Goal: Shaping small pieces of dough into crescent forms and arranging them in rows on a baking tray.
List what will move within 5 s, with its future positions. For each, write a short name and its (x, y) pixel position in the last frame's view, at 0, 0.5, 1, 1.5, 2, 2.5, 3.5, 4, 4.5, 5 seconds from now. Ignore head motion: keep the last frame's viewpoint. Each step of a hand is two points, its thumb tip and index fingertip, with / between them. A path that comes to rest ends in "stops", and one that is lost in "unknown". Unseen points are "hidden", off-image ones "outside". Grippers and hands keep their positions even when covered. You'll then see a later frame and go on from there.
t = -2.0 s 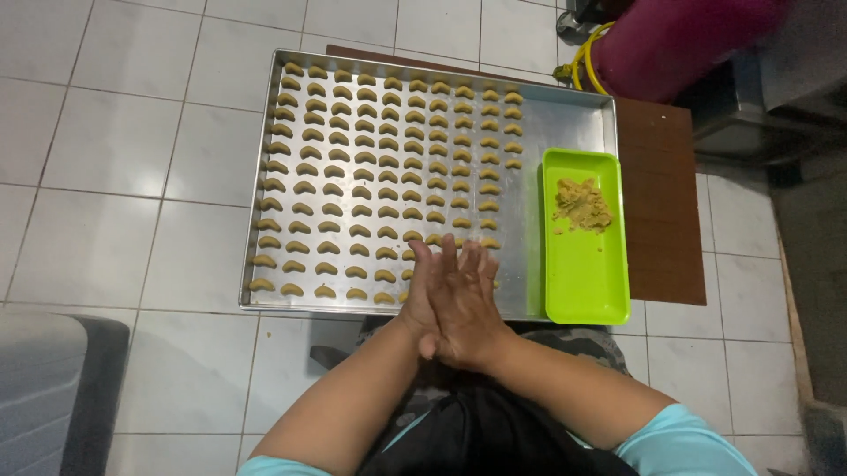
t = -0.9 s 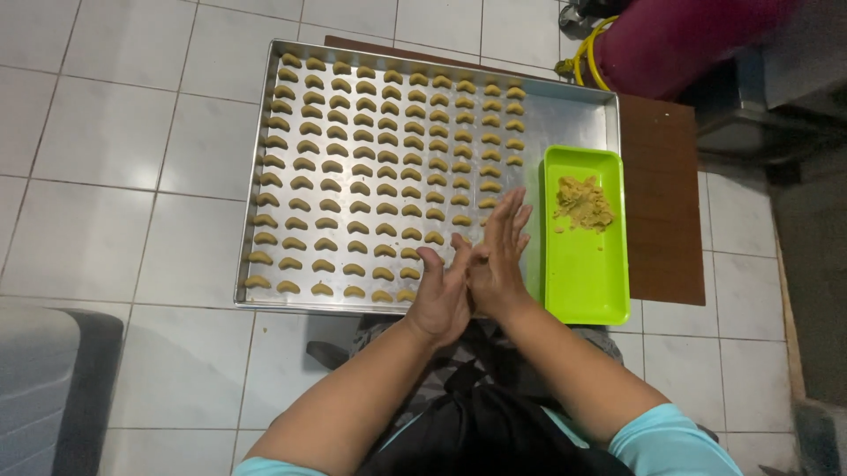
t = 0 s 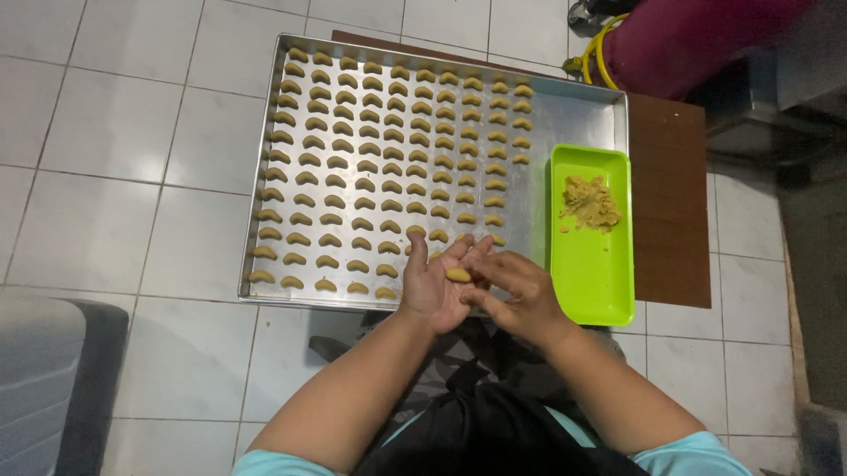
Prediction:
small dough crescent: (458, 275) (469, 277) (523, 197) (515, 175) stops
small dough crescent: hidden hidden hidden hidden hidden hidden (569, 258) (572, 248) (575, 237) hidden
left hand: (402, 233)/(474, 237) (449, 243)/(460, 225) (454, 237)/(461, 229) (484, 228)/(483, 218) (537, 267)/(525, 240) (555, 277)/(541, 245) (578, 208)/(597, 231) (577, 195)/(585, 209) (534, 186)/(602, 213) (557, 198)/(564, 206)
right hand: (458, 292)/(465, 264) (467, 281)/(468, 271) (522, 202)/(532, 196) (516, 185)/(522, 178) (583, 206)/(590, 186) (567, 215)/(561, 211) (568, 257)/(574, 246) (633, 242)/(623, 238) (585, 229)/(591, 211) (582, 224)/(581, 215)

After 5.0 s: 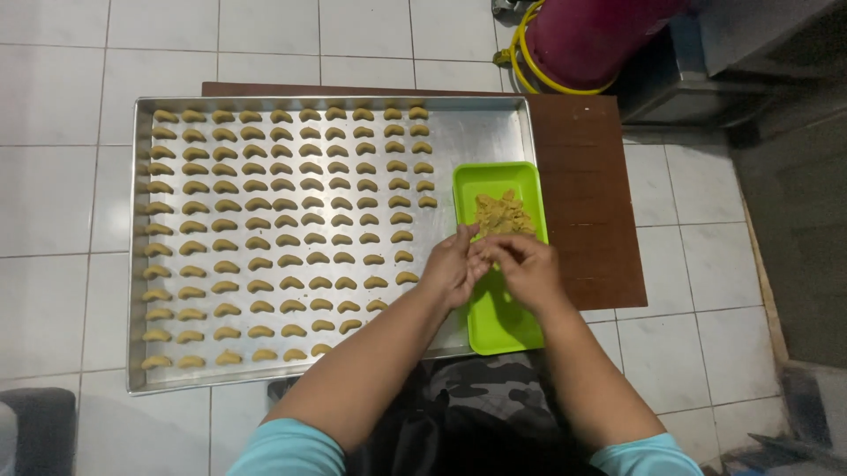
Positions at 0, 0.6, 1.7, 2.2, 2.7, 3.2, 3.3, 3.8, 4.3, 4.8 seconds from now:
small dough crescent: hidden hidden (402, 340) (420, 314) (429, 317) (420, 305) (422, 308) (430, 328) hidden hidden
left hand: (463, 224)/(478, 227) (415, 230)/(507, 247) (339, 285)/(433, 288) (357, 260)/(449, 258) (417, 266)/(462, 267) (376, 256)/(449, 253) (377, 258)/(449, 253) (375, 271)/(458, 273) (373, 282)/(435, 302) (357, 284)/(456, 293)
right hand: (489, 250)/(486, 241) (457, 268)/(469, 214) (409, 310)/(425, 261) (482, 256)/(477, 254) (440, 300)/(451, 290) (485, 266)/(482, 268) (481, 265)/(477, 260) (441, 302)/(438, 276) (382, 373)/(411, 267) (387, 414)/(397, 302)

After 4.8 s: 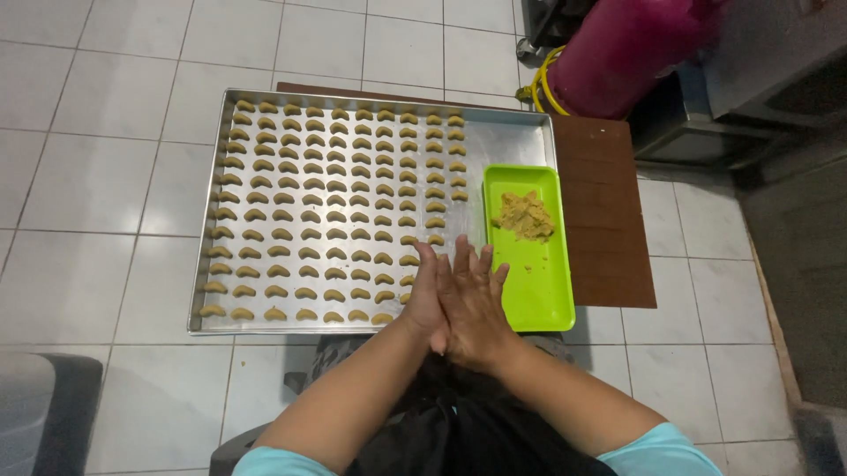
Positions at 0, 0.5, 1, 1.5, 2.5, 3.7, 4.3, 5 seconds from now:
left hand: (415, 230)/(495, 246) (414, 236)/(507, 252) (417, 250)/(495, 277) (417, 242)/(491, 247) (460, 201)/(516, 237) (428, 216)/(491, 213) (419, 218)/(488, 224) (441, 200)/(458, 200)
right hand: (427, 350)/(441, 257) (440, 308)/(465, 238) (468, 262)/(499, 214) (455, 264)/(492, 206) (432, 308)/(461, 233) (433, 291)/(470, 216) (449, 237)/(488, 185) (466, 249)/(463, 238)

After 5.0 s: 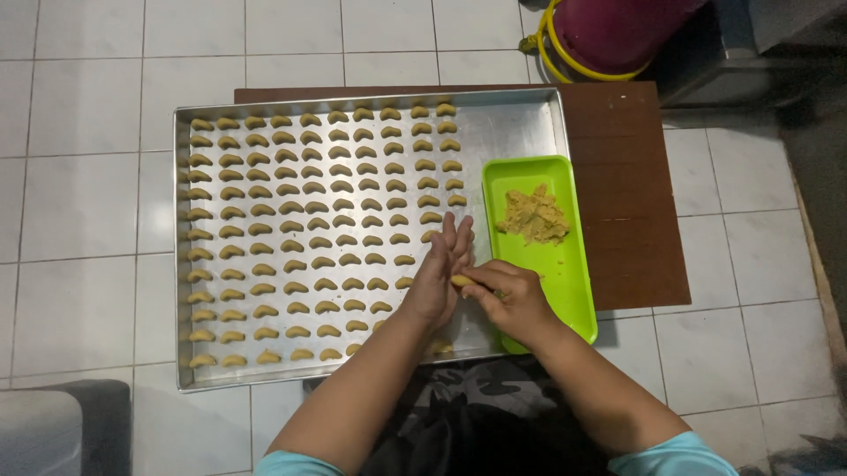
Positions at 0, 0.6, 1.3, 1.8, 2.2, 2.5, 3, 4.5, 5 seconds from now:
small dough crescent: (462, 280) (475, 225) (458, 216) stops
left hand: (429, 231)/(452, 215) (401, 218)/(404, 202) (418, 222)/(408, 205) (422, 226)/(428, 212) (427, 229)/(434, 212) (459, 249)/(456, 230) (507, 309)/(491, 272) (504, 304)/(491, 271) (509, 283)/(490, 266)
right hand: (463, 284)/(459, 272) (478, 228)/(482, 219) (464, 225)/(465, 216) (470, 213)/(472, 212) (485, 215)/(475, 210) (521, 236)/(539, 182) (525, 232)/(539, 208) (532, 270)/(532, 256) (530, 280)/(524, 266)

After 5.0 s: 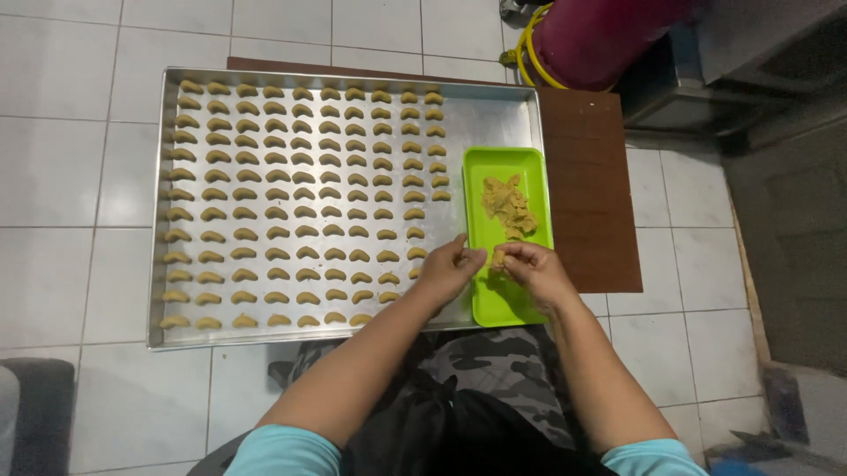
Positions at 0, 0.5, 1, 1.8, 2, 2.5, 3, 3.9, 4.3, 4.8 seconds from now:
small dough crescent: (499, 260) (453, 293) hidden hidden hidden hidden hidden hidden hidden hidden
left hand: (487, 253)/(469, 243) (417, 227)/(492, 244) (407, 307)/(391, 237) (359, 261)/(439, 266) (349, 276)/(445, 297) (357, 277)/(412, 308) (366, 265)/(458, 295) (351, 262)/(431, 302) (342, 270)/(447, 290) (350, 270)/(430, 265)
right hand: (503, 261)/(499, 248) (492, 238)/(474, 220) (408, 293)/(414, 225) (354, 359)/(379, 258) (371, 350)/(402, 267) (396, 299)/(440, 227) (380, 321)/(423, 240) (362, 322)/(400, 244) (370, 334)/(422, 240) (361, 378)/(400, 278)

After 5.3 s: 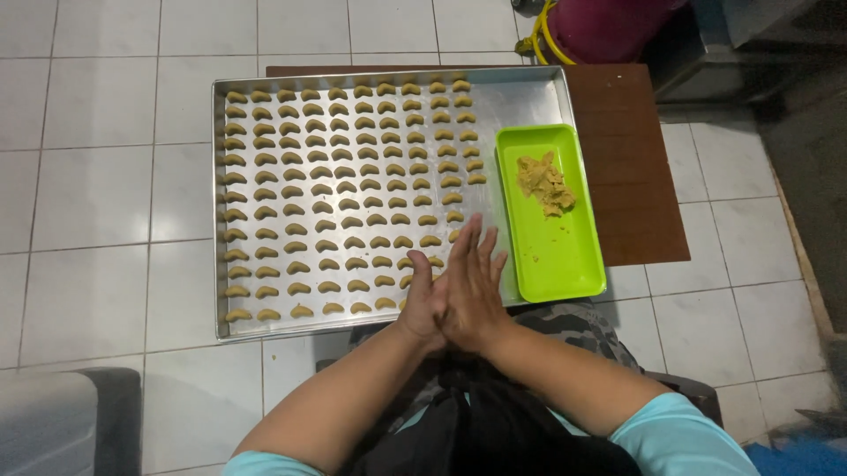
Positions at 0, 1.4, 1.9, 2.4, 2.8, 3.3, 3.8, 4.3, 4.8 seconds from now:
small dough crescent: hidden (456, 276) (471, 244) (474, 198) stops
left hand: (400, 238)/(488, 232) (431, 249)/(444, 226) (427, 241)/(429, 231) (442, 238)/(437, 233) (447, 242)/(445, 236) (479, 263)/(472, 253) (529, 293)/(504, 261) (527, 292)/(512, 269) (524, 288)/(511, 264)
right hand: (429, 309)/(465, 228) (461, 277)/(458, 267) (473, 244)/(475, 236) (481, 200)/(483, 195) (481, 206)/(481, 199) (555, 212)/(569, 193) (539, 219)/(545, 214) (533, 219)/(540, 227) (553, 247)/(560, 234)

